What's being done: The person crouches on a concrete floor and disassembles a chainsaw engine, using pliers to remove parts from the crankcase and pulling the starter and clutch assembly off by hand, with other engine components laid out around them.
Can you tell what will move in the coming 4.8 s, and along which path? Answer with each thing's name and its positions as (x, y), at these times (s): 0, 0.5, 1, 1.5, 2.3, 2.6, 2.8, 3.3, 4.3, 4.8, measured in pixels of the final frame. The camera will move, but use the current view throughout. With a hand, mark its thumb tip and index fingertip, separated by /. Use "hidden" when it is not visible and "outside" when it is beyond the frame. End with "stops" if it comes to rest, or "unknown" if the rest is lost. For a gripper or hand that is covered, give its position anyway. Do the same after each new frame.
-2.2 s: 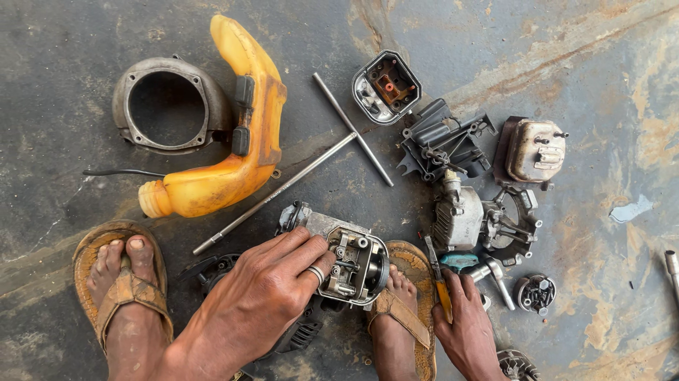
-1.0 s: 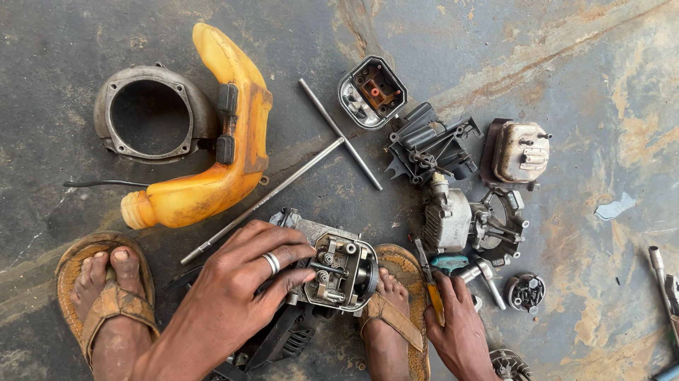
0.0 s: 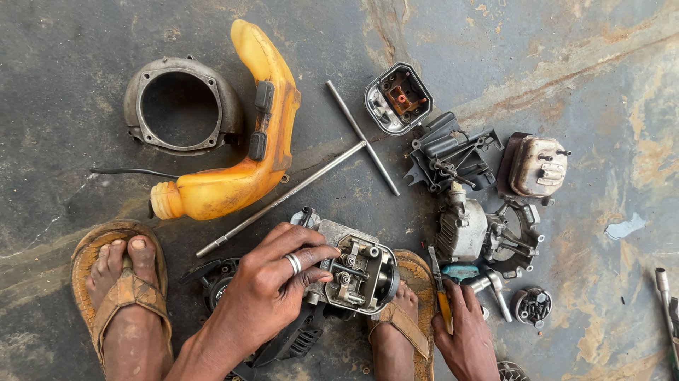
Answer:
yellow-handled pliers: (439, 286) (440, 285) (461, 284) (443, 280) (386, 267) (393, 278) (400, 265) (406, 255) (355, 266) (389, 261)
engine block with open cylinder head: (351, 270) (340, 265) (324, 259) (319, 262) (303, 269) (300, 267) (298, 271) (296, 271) (289, 273) (289, 274)
left hand: (312, 274)/(335, 251) (322, 278)/(332, 247) (313, 263)/(319, 241) (312, 256)/(304, 248) (305, 270)/(285, 245) (301, 271)/(274, 246) (301, 267)/(267, 245) (297, 271)/(264, 247) (292, 271)/(264, 240) (293, 273)/(264, 241)
right hand: (438, 318)/(447, 277) (435, 311)/(448, 294) (450, 304)/(453, 295) (430, 304)/(440, 285) (415, 309)/(395, 244) (411, 304)/(399, 256) (438, 307)/(422, 247) (437, 299)/(422, 245) (360, 278)/(353, 233) (415, 302)/(410, 264)

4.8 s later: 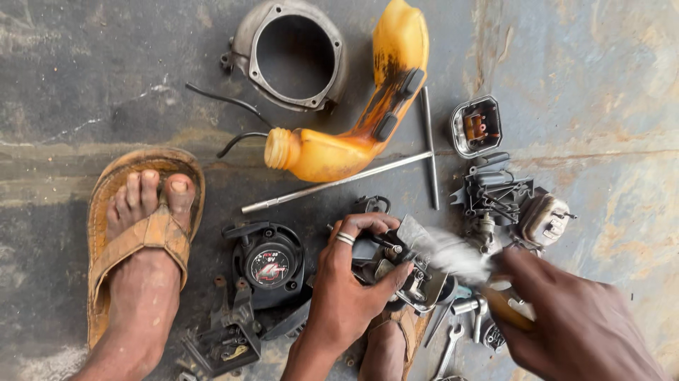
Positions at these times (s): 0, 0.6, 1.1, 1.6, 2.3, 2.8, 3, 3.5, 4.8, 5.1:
yellow-handled pliers: (480, 277) (531, 301) (515, 312) (477, 290) (463, 276) (468, 280) (465, 277) (461, 282) (443, 246) (495, 237)
engine block with open cylinder head: (410, 269) (422, 263) (445, 257) (447, 257) (429, 254) (430, 251) (428, 252) (421, 246) (414, 250) (428, 248)
left hand: (409, 268)/(389, 228) (412, 270)/(412, 245) (419, 264)/(428, 240) (425, 284)/(426, 224) (411, 292)/(410, 227) (413, 293)/(414, 235) (411, 294)/(415, 236) (410, 290)/(419, 238) (407, 300)/(409, 240) (429, 256)/(414, 237)
right hand: (504, 322)/(504, 286) (525, 324)/(547, 299) (515, 337)/(526, 306) (498, 322)/(497, 275) (504, 311)/(480, 252) (499, 303)/(486, 253) (510, 297)/(471, 246) (495, 296)/(464, 247) (459, 239)/(445, 227) (513, 231)/(495, 215)

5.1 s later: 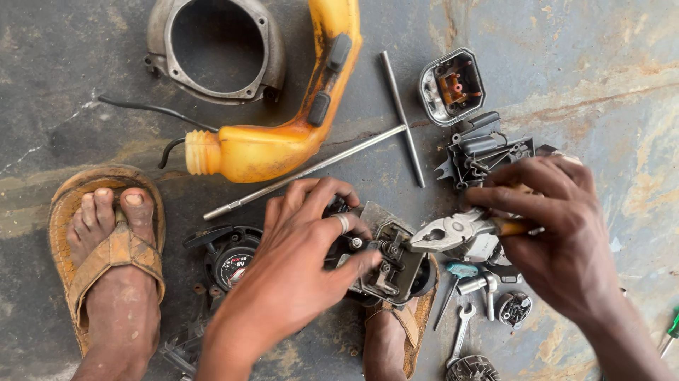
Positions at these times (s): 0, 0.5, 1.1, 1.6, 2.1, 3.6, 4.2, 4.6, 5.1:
yellow-handled pliers: (475, 225) (487, 290) (445, 305) (431, 307) (430, 306) (403, 342) (425, 323) (407, 314) (406, 314)
engine block with open cylinder head: (382, 252) (400, 255) (403, 256) (404, 260) (401, 257) (405, 282) (387, 263) (385, 262) (381, 264)
left hand: (382, 263)/(365, 239) (368, 257)/(364, 215) (375, 246)/(366, 239) (375, 275)/(387, 243) (344, 247)/(369, 238) (453, 277)/(423, 245) (403, 243)/(392, 230) stops
right hand: (499, 215)/(472, 198) (468, 293)/(460, 282) (439, 324)/(436, 310) (428, 326)/(429, 308) (429, 325)/(434, 302) (381, 370)/(384, 338) (400, 345)/(401, 313) (394, 356)/(391, 329) (382, 341)/(385, 303)

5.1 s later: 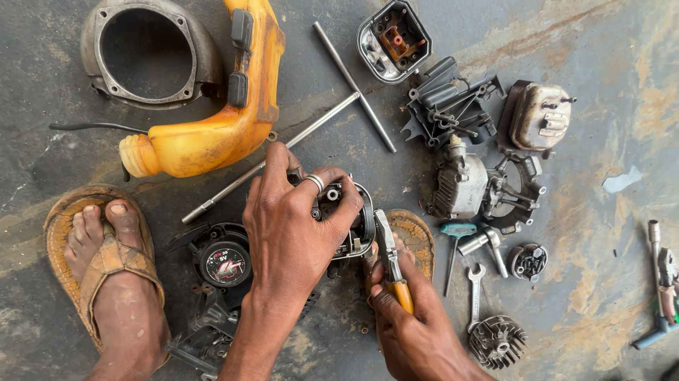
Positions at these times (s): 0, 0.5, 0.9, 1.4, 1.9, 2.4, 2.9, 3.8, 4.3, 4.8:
yellow-handled pliers: (394, 270) (394, 266) (400, 268) (403, 265) (472, 276) (435, 285) (436, 281) (429, 288) (429, 287) (504, 337)
engine block with open cylinder head: (334, 215) (335, 217) (340, 226) (342, 224) (347, 223) (362, 227) (362, 236) (365, 239) (368, 244) (372, 240)
left hand: (353, 189)/(340, 177) (353, 191)/(339, 175) (356, 197)/(345, 186) (359, 199)/(350, 186) (369, 204)/(363, 187) (395, 227)/(381, 204) (395, 228)/(384, 209) (399, 237)/(387, 220) (402, 239)/(389, 222) (409, 240)/(392, 219)
right hand: (371, 301)/(370, 262) (375, 290)/(381, 277) (380, 293)/(392, 288) (384, 287)/(385, 272) (457, 292)/(457, 277) (433, 306)/(423, 269) (431, 302)/(420, 272) (423, 303)/(417, 280) (427, 304)/(425, 281) (492, 345)/(490, 329)

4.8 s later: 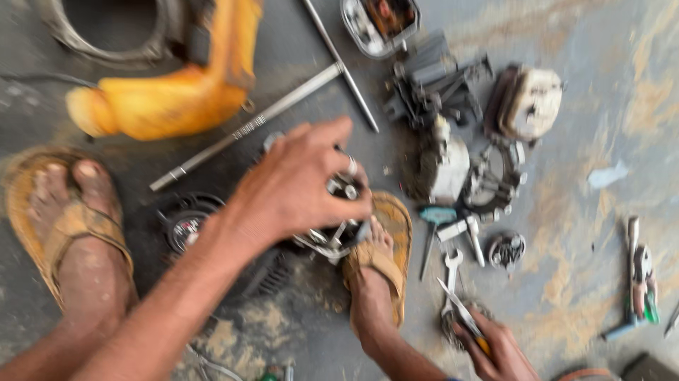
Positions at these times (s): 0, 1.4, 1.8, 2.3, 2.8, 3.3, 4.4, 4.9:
yellow-handled pliers: (470, 321) (517, 342) (511, 336) (507, 338) (499, 283) (406, 238) (417, 220) (417, 220)
engine block with open cylinder head: (331, 212) (322, 200) (320, 200) (317, 200) (324, 192) (307, 190) stops
left hand: (369, 213)/(354, 192) (356, 160)/(332, 143) (358, 158)/(328, 143) (352, 156)/(326, 142) (325, 104)/(328, 83) (288, 106)/(305, 98) (300, 113)/(310, 106) (299, 113)/(307, 106)
right hand: (457, 328)/(457, 312) (520, 351)/(525, 342) (518, 349)/(516, 331) (510, 347)/(510, 324) (490, 285)/(490, 274) (400, 252)/(419, 219) (344, 226)/(349, 205) (349, 227)/(349, 204)

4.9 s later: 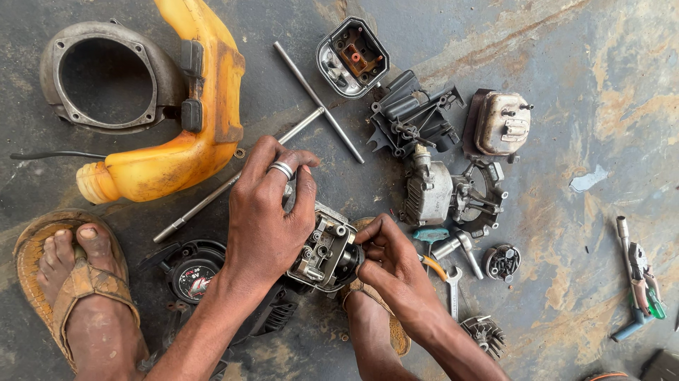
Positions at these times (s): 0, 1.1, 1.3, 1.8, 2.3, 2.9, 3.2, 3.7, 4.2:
engine block with open cylinder head: (316, 246) (318, 244) (319, 245) (317, 244) (319, 244) (312, 233) (292, 215) (314, 229) (321, 230)
small black cam gear: (350, 261) (352, 259) (352, 262) (351, 263) (380, 219) (374, 174) stops
left hand: (307, 173)/(313, 164) (315, 173)/(311, 166) (313, 172)/(310, 165) (312, 172)/(308, 163) (313, 172)/(309, 167) (296, 151)/(304, 138) (395, 190)/(413, 175) (338, 294)/(367, 218) (321, 278)/(370, 225)
right hand: (362, 271)/(359, 247) (373, 270)/(369, 244) (356, 289)/(360, 245) (343, 290)/(352, 259) (389, 218)/(392, 213) (389, 193)/(390, 176) (450, 218)/(405, 206) (433, 261)/(432, 250) (399, 261)/(397, 245)

